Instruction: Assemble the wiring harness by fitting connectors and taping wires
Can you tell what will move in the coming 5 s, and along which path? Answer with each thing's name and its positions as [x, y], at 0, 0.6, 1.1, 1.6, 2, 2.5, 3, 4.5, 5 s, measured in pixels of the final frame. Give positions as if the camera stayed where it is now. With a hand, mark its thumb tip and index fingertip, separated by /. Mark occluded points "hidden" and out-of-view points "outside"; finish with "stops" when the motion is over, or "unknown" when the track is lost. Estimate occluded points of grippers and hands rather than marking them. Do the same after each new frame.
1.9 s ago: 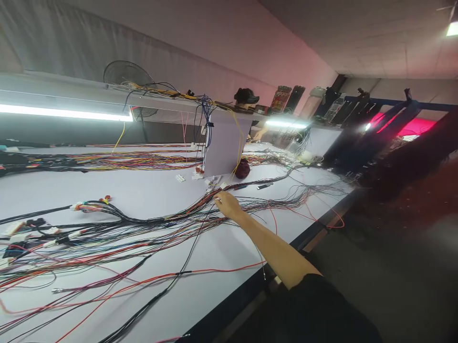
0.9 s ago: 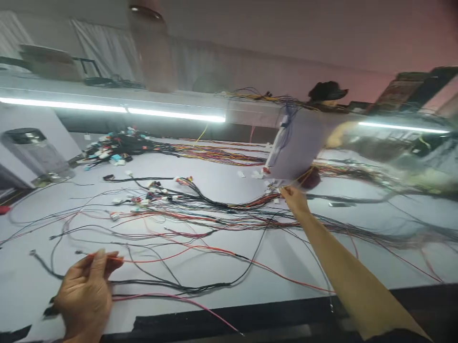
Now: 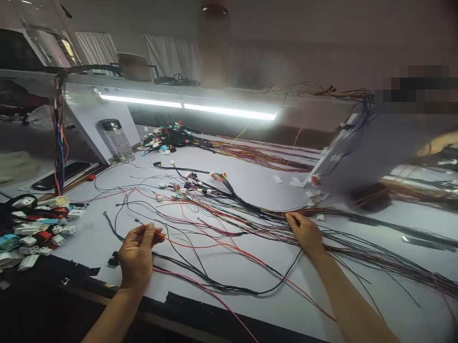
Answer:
bunch of red-orange wires: [204, 247] [203, 248] [203, 246] [200, 249] [200, 247] [198, 227] [201, 228] hidden hidden
left hand: [155, 224]/[149, 228] [155, 226]/[151, 229] [154, 226]/[148, 228] [151, 225]/[145, 227] [148, 222]/[144, 223] [174, 197]/[172, 200] [181, 197]/[180, 199] unknown
right hand: [287, 215]/[285, 217] [287, 217]/[286, 217] [287, 216]/[285, 216] [287, 215]/[285, 216] [280, 207]/[280, 208] [200, 194]/[200, 188] [197, 192]/[198, 189] [208, 199]/[209, 192] [295, 171]/[296, 163]

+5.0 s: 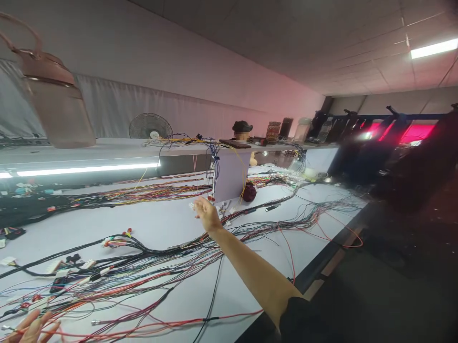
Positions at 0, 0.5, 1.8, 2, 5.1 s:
right hand: [195, 203]/[196, 195] [151, 280]/[162, 287] [147, 309]/[155, 317] [147, 308]/[153, 318] unknown

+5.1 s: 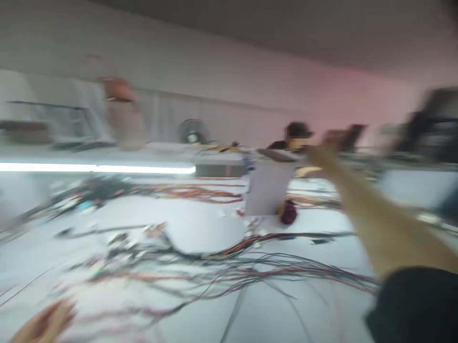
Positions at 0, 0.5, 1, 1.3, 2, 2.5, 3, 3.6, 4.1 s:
bunch of red-orange wires: hidden outside outside outside [112, 338] [115, 341] outside outside outside

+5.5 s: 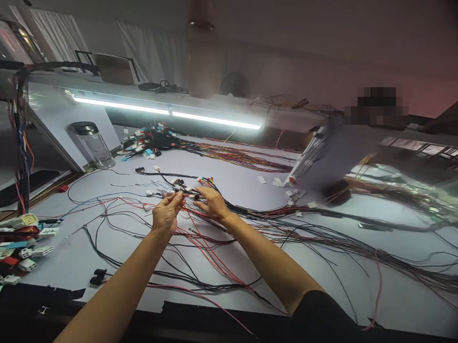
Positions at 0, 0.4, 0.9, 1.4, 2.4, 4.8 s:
bunch of red-orange wires: [203, 244] [197, 234] [199, 214] [225, 211] [210, 224] hidden
black taped cable branch: [208, 286] [208, 286] [208, 286] [208, 286] [208, 286] [227, 266]
left hand: [184, 194]/[180, 195] [182, 197]/[176, 197] [181, 194]/[176, 194] [181, 195]/[179, 195] [158, 212]/[156, 212] unknown
right hand: [194, 204]/[193, 194] [203, 242]/[200, 234] [203, 226]/[202, 229] [269, 226]/[270, 233] [258, 243]/[256, 238] [231, 256]/[239, 252]

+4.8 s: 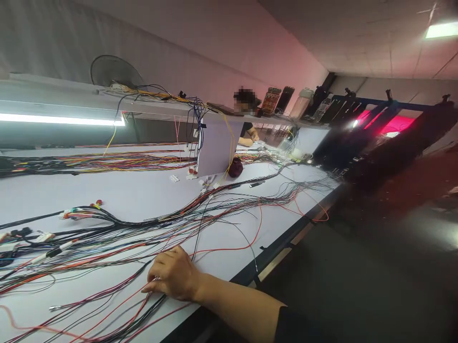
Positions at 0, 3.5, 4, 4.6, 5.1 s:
black taped cable branch: [140, 310] outside stops
small white connector with short lead: hidden hidden [182, 175] [100, 234] outside
right hand: [135, 297]/[152, 281] [200, 184]/[202, 180] [181, 175]/[182, 180] [106, 228]/[117, 238] [14, 340]/outside

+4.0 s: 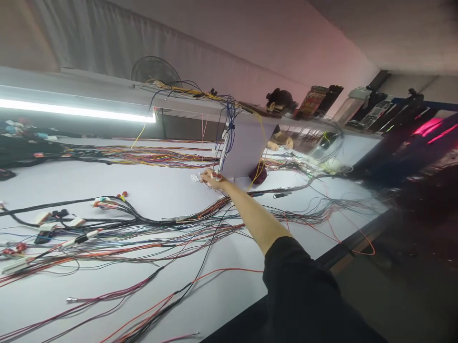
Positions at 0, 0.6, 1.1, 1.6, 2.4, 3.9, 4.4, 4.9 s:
small white connector with short lead: [203, 176] [119, 236] outside outside hidden outside outside outside
right hand: [202, 176]/[202, 181] [124, 231]/[135, 241] outside outside [104, 321]/[104, 319] [110, 313]/[112, 313] [131, 309]/[134, 309] [126, 324]/[132, 324]

